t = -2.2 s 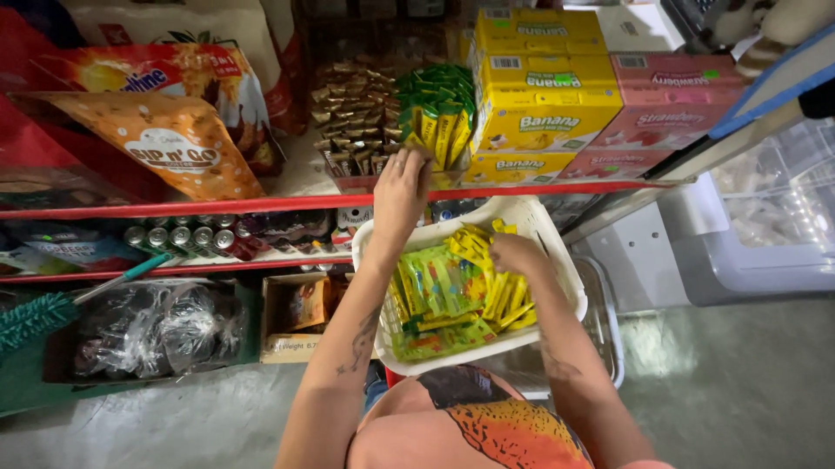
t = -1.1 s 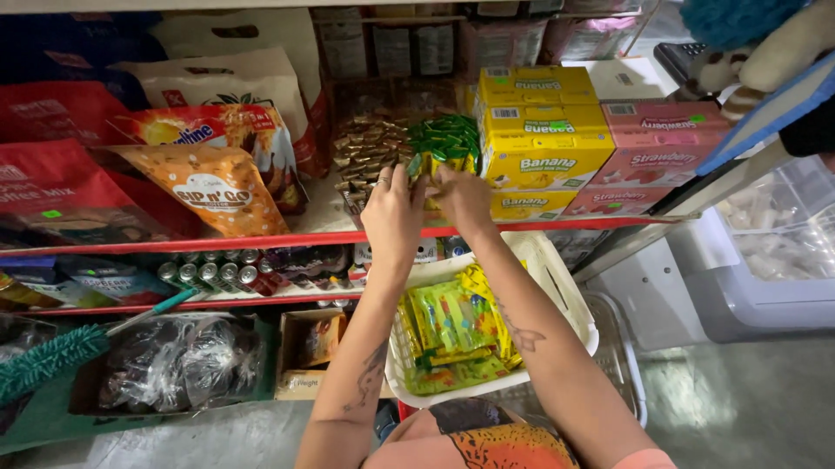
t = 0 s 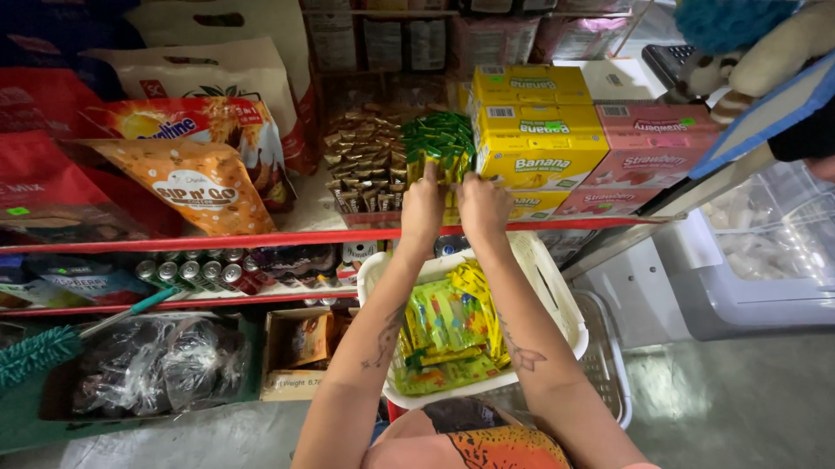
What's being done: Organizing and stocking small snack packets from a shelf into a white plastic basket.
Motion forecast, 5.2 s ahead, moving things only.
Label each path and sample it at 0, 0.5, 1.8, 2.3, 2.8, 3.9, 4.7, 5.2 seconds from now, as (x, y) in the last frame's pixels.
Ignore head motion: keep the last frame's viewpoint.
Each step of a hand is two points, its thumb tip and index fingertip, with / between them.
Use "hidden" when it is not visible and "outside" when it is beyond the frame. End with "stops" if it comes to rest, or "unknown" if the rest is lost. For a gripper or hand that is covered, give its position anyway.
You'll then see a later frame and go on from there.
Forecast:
yellow stick sachet with green tip: hidden hidden hidden (475, 256) (463, 200) (433, 195) hidden hidden
yellow stick sachet with green tip: hidden hidden hidden hidden hidden hidden (473, 304) (449, 256)
left hand: (442, 185)/(430, 165) (450, 185)/(441, 183) (443, 282)/(435, 281) (428, 244)/(444, 244) (458, 198)/(470, 175) (422, 220)/(420, 184) (442, 288)/(437, 288) (430, 246)/(428, 248)
right hand: (459, 185)/(469, 187) (457, 188)/(461, 195) (458, 284)/(460, 285) (516, 238)/(520, 236) (458, 200)/(463, 184) (431, 181)/(430, 176) (472, 285)/(472, 278) (480, 258)/(482, 257)

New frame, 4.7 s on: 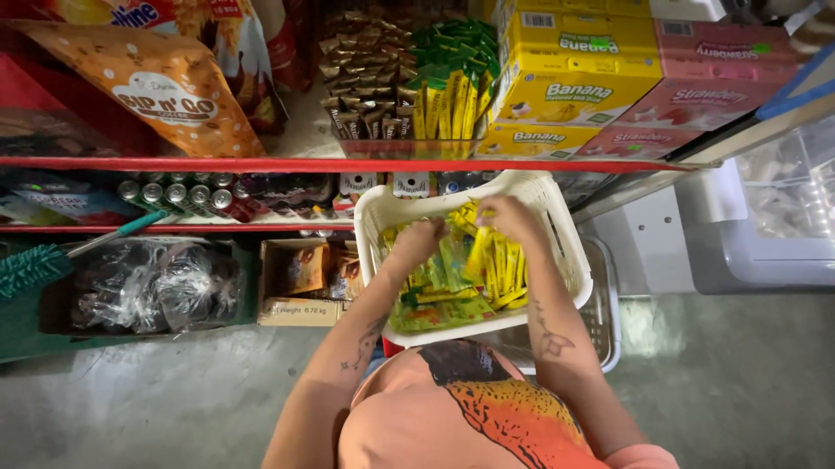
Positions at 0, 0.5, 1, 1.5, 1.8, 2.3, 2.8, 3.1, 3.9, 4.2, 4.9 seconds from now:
white plastic basket: (471, 258) (471, 258) (471, 258) (471, 258) (471, 258) (471, 258) (471, 258) (471, 258) (471, 258) (471, 258) (455, 265)
yellow stick sachet with green tip: (478, 248) (458, 196) (480, 136) (448, 108) (442, 110) hidden hidden hidden hidden hidden hidden
yellow stick sachet with green tip: hidden hidden hidden hidden hidden hidden hidden hidden (449, 224) (454, 189) (533, 209)
left hand: (446, 229)/(440, 228) (438, 185)/(435, 186) (491, 139)/(483, 130) (437, 140)/(437, 120) (450, 148)/(440, 127) (454, 176)/(448, 159) (429, 298)/(428, 294) (430, 310)/(429, 304) (461, 199)/(447, 186) (453, 169)/(431, 163) (368, 236)/(325, 198)
right hand: (478, 227)/(479, 220) (491, 200)/(493, 199) (491, 134)/(490, 108) (438, 105)/(446, 91) (438, 107)/(445, 99) (472, 139)/(459, 129) (457, 283)/(453, 288) (460, 294)/(458, 298) (441, 242)/(439, 231) (452, 216)/(445, 203) (534, 229)/(549, 216)

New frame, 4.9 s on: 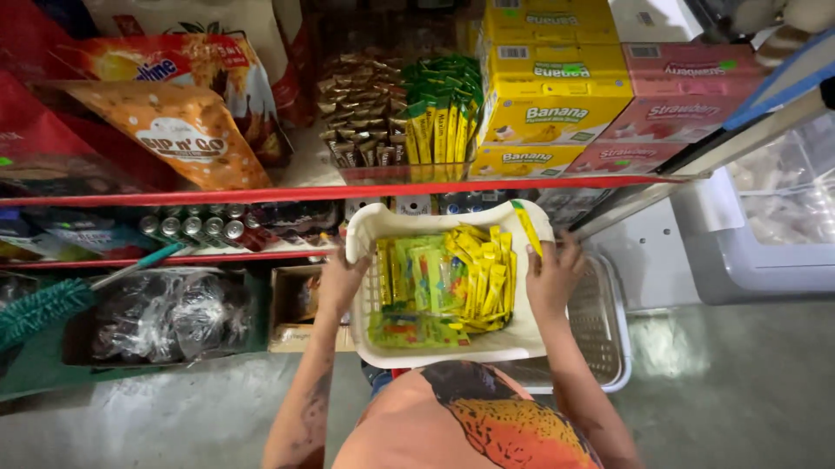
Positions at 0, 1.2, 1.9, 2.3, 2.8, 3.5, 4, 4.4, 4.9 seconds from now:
white plastic basket: (453, 284) (479, 272) stops
yellow stick sachet with green tip: (527, 228) (516, 197) (429, 139) (424, 144) (422, 146) hidden hidden hidden hidden
yellow stick sachet with green tip: hidden hidden hidden hidden hidden hidden hidden (461, 227) (450, 204)
left hand: (368, 257)/(327, 221) (412, 232)/(394, 204) (420, 143)/(415, 141) (426, 181)/(413, 146) (419, 189)/(412, 148) (429, 194)/(417, 167) (441, 259)/(438, 254) (438, 238)/(435, 234) (434, 205)/(428, 199)
right hand: (529, 247)/(543, 235) (517, 220)/(521, 210) (426, 136)/(430, 126) (424, 144)/(440, 142) (432, 174)/(429, 166) (454, 181)/(440, 169) (482, 249)/(458, 231) (476, 218)/(477, 213) (489, 214)/(489, 212)

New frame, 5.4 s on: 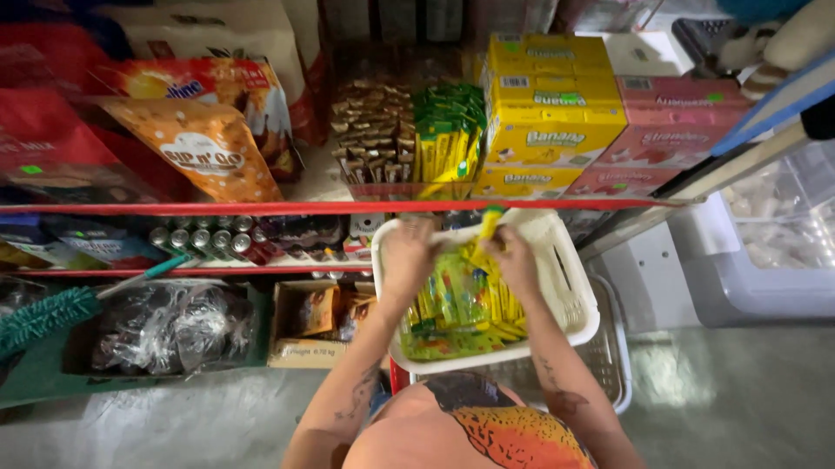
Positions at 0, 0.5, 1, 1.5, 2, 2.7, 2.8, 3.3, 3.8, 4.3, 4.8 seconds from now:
yellow stick sachet with green tip: (487, 234) (557, 226) (543, 208) (469, 149) (441, 149) (437, 148) (436, 149) (435, 148) (436, 151) hidden hidden
left hand: (445, 243)/(428, 228) (391, 271)/(370, 242) (379, 258)/(357, 241) (452, 190)/(457, 161) (430, 193)/(424, 149) (434, 190)/(424, 148) (433, 195)/(426, 153) (431, 199)/(429, 180) (429, 209)/(430, 182) (431, 202)/(434, 171) (435, 281)/(431, 280)
right hand: (483, 242)/(488, 231) (549, 235)/(564, 235) (532, 221)/(545, 218) (474, 150)/(486, 145) (444, 149)/(449, 148) (440, 153)/(445, 151) (440, 154)/(445, 152) (439, 163)/(439, 173) (437, 165)/(440, 177) (461, 173)/(444, 161) (472, 269)/(459, 263)

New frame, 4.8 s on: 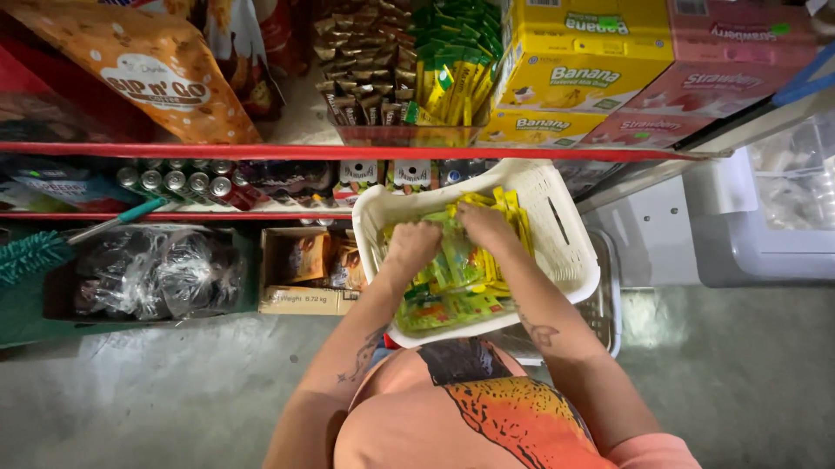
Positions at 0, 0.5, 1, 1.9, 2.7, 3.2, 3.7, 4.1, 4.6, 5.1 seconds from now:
yellow stick sachet with green tip: hidden hidden (455, 156) (445, 92) (452, 93) (455, 89) (453, 89) (453, 89) (452, 94) hidden
left hand: (433, 236)/(428, 234) (446, 229)/(434, 218) (427, 144)/(424, 141) (425, 117)/(411, 102) (429, 98)/(431, 67) (452, 113)/(448, 105) (453, 139)/(446, 132) (445, 138)/(443, 130) (447, 143)/(443, 136) (470, 150)/(459, 130)
right hand: (472, 223)/(458, 216) (469, 204)/(466, 200) (496, 170)/(507, 152) (454, 94)/(470, 85) (472, 98)/(466, 95) (471, 121)/(463, 107) (457, 142)/(462, 133) (460, 142)/(459, 118) (457, 144)/(459, 127) (486, 139)/(481, 116)

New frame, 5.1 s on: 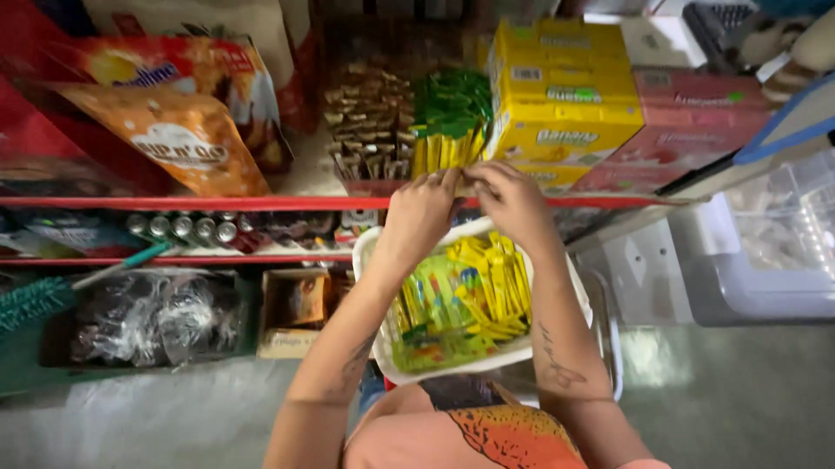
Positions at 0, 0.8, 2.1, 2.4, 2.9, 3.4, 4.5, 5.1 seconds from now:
yellow stick sachet with green tip: hidden (458, 246) (430, 154) (433, 159) hidden hidden hidden hidden
yellow stick sachet with green tip: hidden hidden hidden hidden hidden (471, 262) (450, 155) (440, 153)
left hand: (462, 200)/(452, 182) (436, 247)/(440, 252) (417, 154)/(416, 142) (410, 153)/(419, 120) (448, 252)/(447, 242) (443, 250)/(442, 248) (450, 140)/(451, 128) (423, 149)/(428, 132)
right hand: (476, 190)/(470, 170) (477, 228)/(477, 228) (430, 153)/(432, 152) (447, 172)/(438, 150) (473, 257)/(476, 250) (486, 250)/(492, 240) (449, 151)/(450, 131) (451, 151)/(442, 136)

